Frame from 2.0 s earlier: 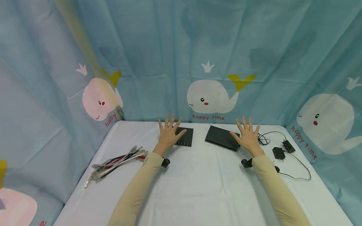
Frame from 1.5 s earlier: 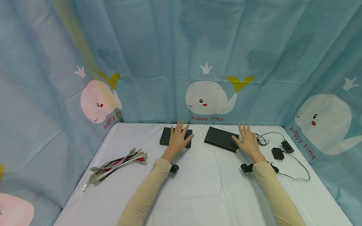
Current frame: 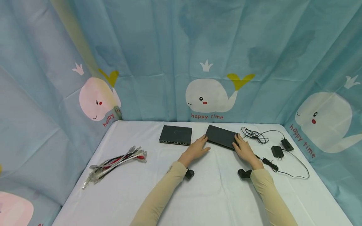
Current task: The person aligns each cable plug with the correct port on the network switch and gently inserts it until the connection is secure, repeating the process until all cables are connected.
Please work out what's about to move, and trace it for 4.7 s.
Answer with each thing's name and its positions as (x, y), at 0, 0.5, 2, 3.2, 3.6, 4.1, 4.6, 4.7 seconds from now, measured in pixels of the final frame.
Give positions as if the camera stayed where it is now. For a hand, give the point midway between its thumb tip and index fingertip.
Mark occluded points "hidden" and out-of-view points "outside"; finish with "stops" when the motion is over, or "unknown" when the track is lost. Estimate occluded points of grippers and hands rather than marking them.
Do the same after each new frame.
black network switch: (222, 137) (221, 139) (217, 145) (215, 148) (213, 150) (211, 151) stops
left hand: (206, 143) (204, 145) (211, 155) (205, 151) (205, 151) (206, 153) (214, 164) (214, 164)
right hand: (232, 140) (231, 142) (226, 143) (224, 152) (222, 156) (219, 162) (216, 165) (216, 165)

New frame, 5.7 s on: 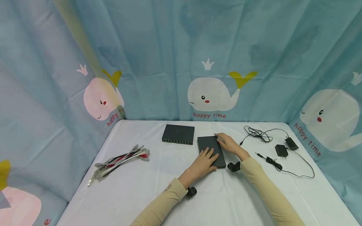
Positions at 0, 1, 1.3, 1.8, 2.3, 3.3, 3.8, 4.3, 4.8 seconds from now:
right hand: (213, 138) (215, 139) (216, 139) (218, 140) (219, 141) (233, 140) (239, 144) (236, 143) (233, 146)

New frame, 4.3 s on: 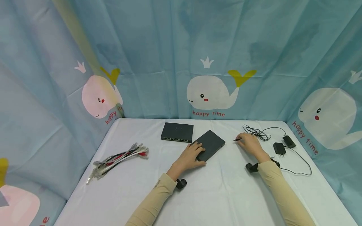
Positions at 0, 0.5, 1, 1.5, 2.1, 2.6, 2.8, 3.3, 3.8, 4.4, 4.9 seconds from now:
black power adapter with cable: (259, 132) (257, 138) (255, 144) (256, 147) (255, 148) (254, 146) (254, 147) (254, 147) (251, 145) stops
left hand: (203, 158) (204, 156) (207, 154) (207, 154) (207, 154) (208, 154) (207, 155) (202, 150) (197, 150) (199, 154) (204, 160)
right hand: (235, 141) (232, 144) (226, 152) (223, 152) (221, 152) (220, 150) (220, 151) (220, 149) (212, 152) (213, 150) unknown

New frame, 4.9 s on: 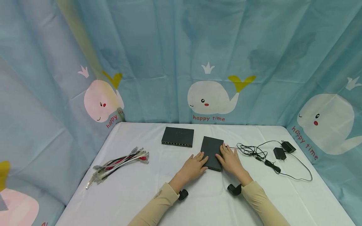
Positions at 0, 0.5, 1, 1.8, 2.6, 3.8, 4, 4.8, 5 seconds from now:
black network switch: (212, 153) (214, 153) (216, 154) (216, 154) (218, 153) (221, 151) stops
left hand: (205, 164) (210, 169) (217, 174) (205, 153) (204, 153) (197, 151) (183, 149) (132, 146) (125, 148)

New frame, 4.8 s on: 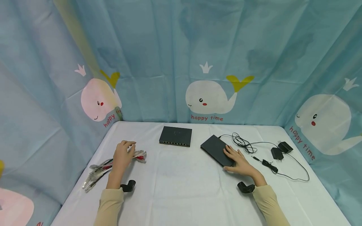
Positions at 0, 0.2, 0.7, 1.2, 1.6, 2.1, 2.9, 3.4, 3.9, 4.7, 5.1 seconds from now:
gray ethernet cable: hidden hidden (116, 160) (115, 155) (116, 152) (121, 149) (147, 152) (166, 162) (172, 166) (183, 170) (189, 172)
left hand: (130, 145) (122, 147) (121, 154) (120, 146) (122, 142) (129, 139) (157, 148) (175, 156) (188, 166) (200, 167) (207, 167)

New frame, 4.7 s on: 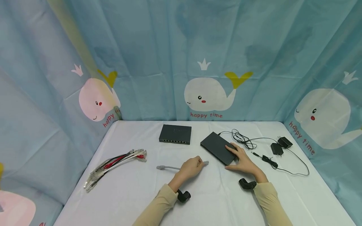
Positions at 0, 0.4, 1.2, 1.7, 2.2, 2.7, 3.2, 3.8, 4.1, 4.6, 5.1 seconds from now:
gray ethernet cable: (183, 168) (189, 170) (199, 172) (200, 172) (200, 172) (201, 172) (202, 173) (203, 173) stops
left hand: (200, 165) (207, 164) (218, 164) (220, 162) (219, 161) (220, 163) (220, 164) (222, 165) stops

